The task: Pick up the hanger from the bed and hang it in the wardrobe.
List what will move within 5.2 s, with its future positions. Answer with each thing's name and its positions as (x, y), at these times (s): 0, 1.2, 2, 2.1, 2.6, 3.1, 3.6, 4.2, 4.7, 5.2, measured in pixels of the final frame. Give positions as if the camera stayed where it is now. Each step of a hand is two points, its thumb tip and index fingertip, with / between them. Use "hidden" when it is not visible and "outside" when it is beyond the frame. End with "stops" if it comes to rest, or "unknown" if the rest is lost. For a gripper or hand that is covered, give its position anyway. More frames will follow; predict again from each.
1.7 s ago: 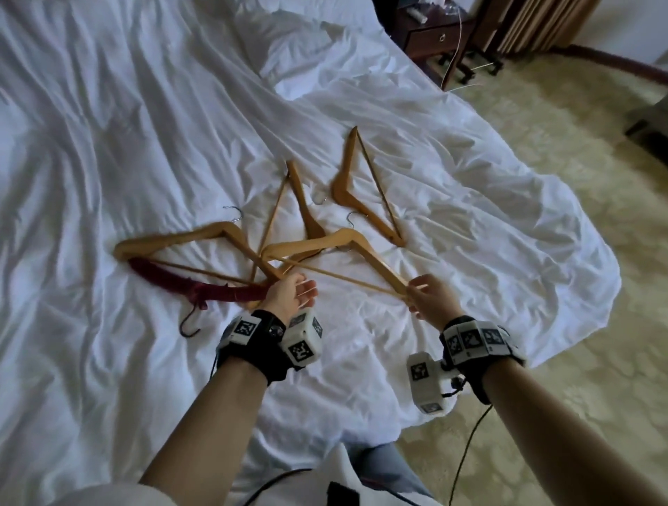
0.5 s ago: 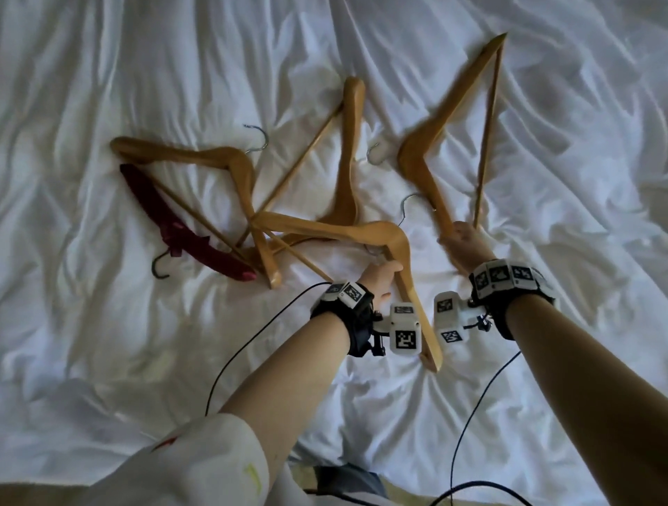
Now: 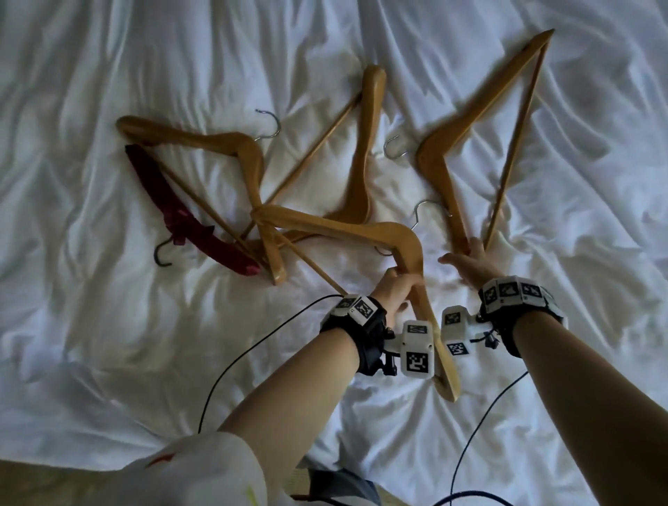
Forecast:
light wide-shouldered wooden hanger: (384, 246) (268, 272) outside outside hidden hidden hidden hidden hidden hidden
slim glossy wooden hanger: (459, 151) (381, 169) outside outside hidden hidden hidden hidden hidden hidden
left hand: (423, 283)/(420, 280) (305, 294)/(294, 283) outside outside unknown
right hand: (433, 257)/(459, 245) (376, 269)/(392, 264) outside outside unknown

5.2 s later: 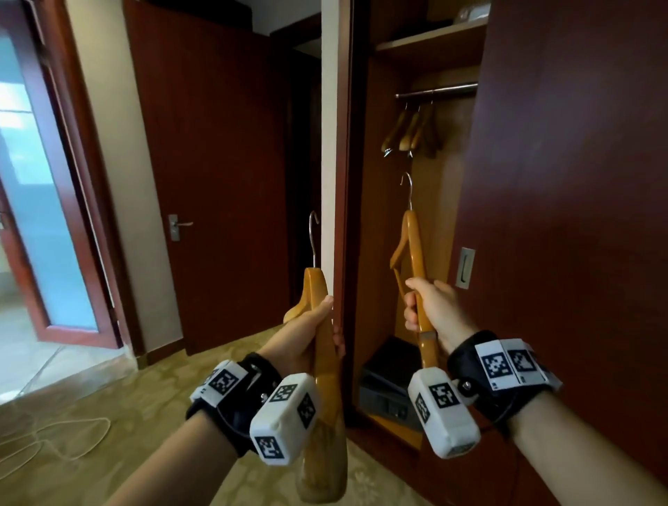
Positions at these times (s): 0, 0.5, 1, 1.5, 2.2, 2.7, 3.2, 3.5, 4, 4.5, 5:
light wide-shouldered wooden hanger: (320, 329) (333, 226) (372, 198) (377, 183) (380, 178) (385, 183) (402, 190) (409, 188) (417, 184) (429, 175) (434, 144)
slim glossy wooden hanger: (413, 259) (387, 192) (419, 164) (422, 129) (424, 123) (417, 131) stops
left hand: (335, 300)/(339, 320) (349, 217)/(349, 227) (384, 189)/(383, 199) (390, 179)/(392, 187) (391, 175)/(395, 184) (394, 176)/(398, 185) (418, 185)/(417, 192) (422, 183)/(424, 195) (426, 176)/(435, 190) (434, 175)/(441, 181) (428, 165)/(437, 170)
right hand: (405, 280)/(409, 286) (391, 213)/(391, 215) (422, 176)/(423, 178) (429, 131)/(428, 135) (431, 122)/(432, 124) (435, 130)/(431, 133) (420, 169)/(421, 175) (411, 181)/(419, 189) (413, 189)/(423, 184) (428, 180)/(442, 175) (448, 153)/(454, 147)

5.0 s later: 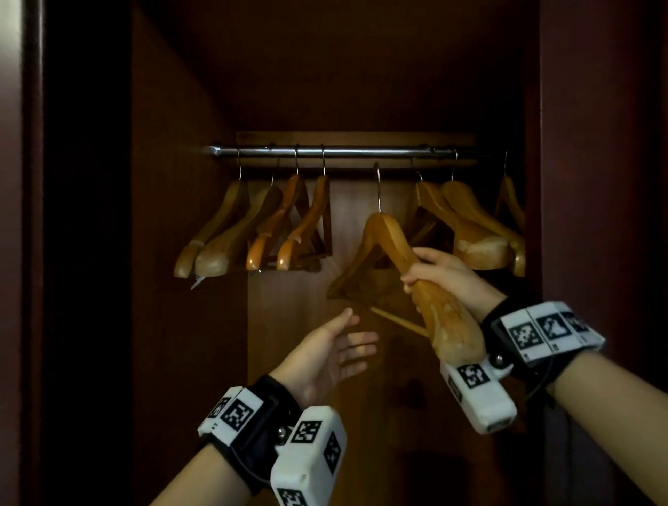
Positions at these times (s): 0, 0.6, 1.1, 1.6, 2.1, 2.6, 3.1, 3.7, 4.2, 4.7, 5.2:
light wide-shouldered wooden hanger: (399, 263) (402, 202) (389, 207) (396, 226) (391, 236) (391, 236) hidden hidden hidden hidden hidden
left hand: (350, 310)/(362, 316) (361, 259)/(369, 269) (349, 251)/(359, 262) (352, 266)/(363, 274) (357, 279)/(377, 284) (382, 331)/(405, 340) (441, 436)/(459, 443) unknown
right hand: (400, 279)/(398, 263) (387, 204)/(391, 213) (367, 201)/(372, 210) (385, 199)/(384, 222) (419, 226)/(409, 250) (444, 296)/(424, 319) (485, 419)/(465, 432) unknown

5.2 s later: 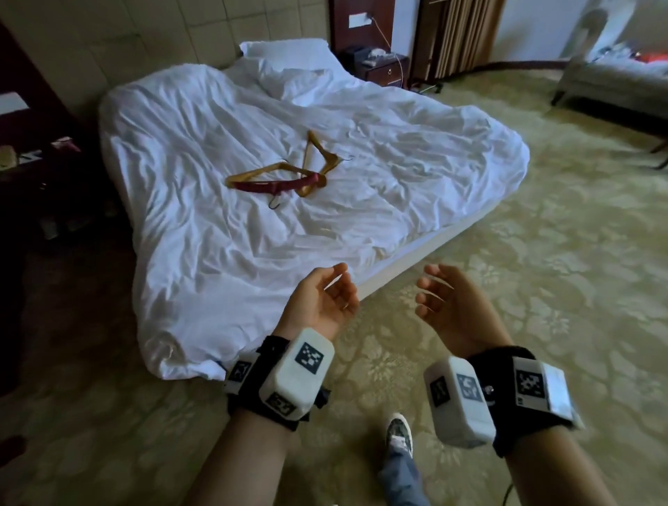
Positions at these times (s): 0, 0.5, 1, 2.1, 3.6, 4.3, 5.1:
wide-shouldered wooden hanger: (278, 171) (278, 171) (278, 171) (278, 171) (279, 171) (269, 154) (208, 133)
wide-shouldered wooden hanger: (322, 162) (322, 162) (322, 162) (322, 162) (318, 149) (295, 135) (245, 105)
left hand: (338, 272)/(347, 270) (342, 165)/(349, 160) (305, 139)/(309, 134) (285, 181)/(289, 185) (287, 164)/(290, 159) (275, 140)/(267, 146) (235, 102)/(241, 98)
right hand: (434, 266)/(425, 270) (405, 151)/(401, 153) (358, 126)/(355, 127) (322, 159)/(328, 170) (307, 154)/(310, 154) (292, 134)/(292, 137) (261, 112)/(261, 111)

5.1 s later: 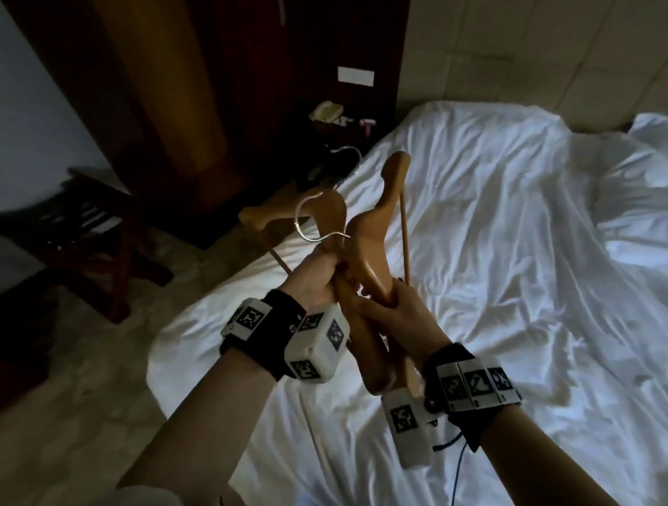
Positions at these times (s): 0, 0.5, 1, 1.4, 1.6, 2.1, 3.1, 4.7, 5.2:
wide-shouldered wooden hanger: (326, 240) (26, 291) outside outside outside hidden hidden hidden hidden
wide-shouldered wooden hanger: (378, 256) (43, 314) outside outside outside hidden hidden hidden hidden
left hand: (351, 248)/(356, 253) (26, 310)/(17, 310) outside outside outside unknown
right hand: (355, 302)/(361, 296) (67, 331)/(76, 325) outside outside outside unknown

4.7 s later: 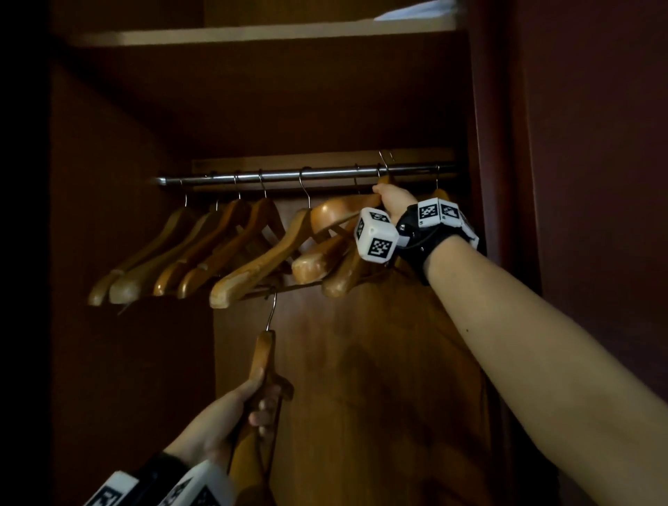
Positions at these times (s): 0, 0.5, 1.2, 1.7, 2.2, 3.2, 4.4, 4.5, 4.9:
light wide-shouldered wooden hanger: (280, 254) (280, 254) (280, 254) (280, 254) (280, 254) (290, 253) (243, 293) stops
wide-shouldered wooden hanger: hidden hidden (269, 422) (268, 433) (249, 432) outside (251, 220) (253, 217) (266, 235)
wide-shouldered wooden hanger: (365, 207) (373, 227) (384, 256) (371, 248) stops

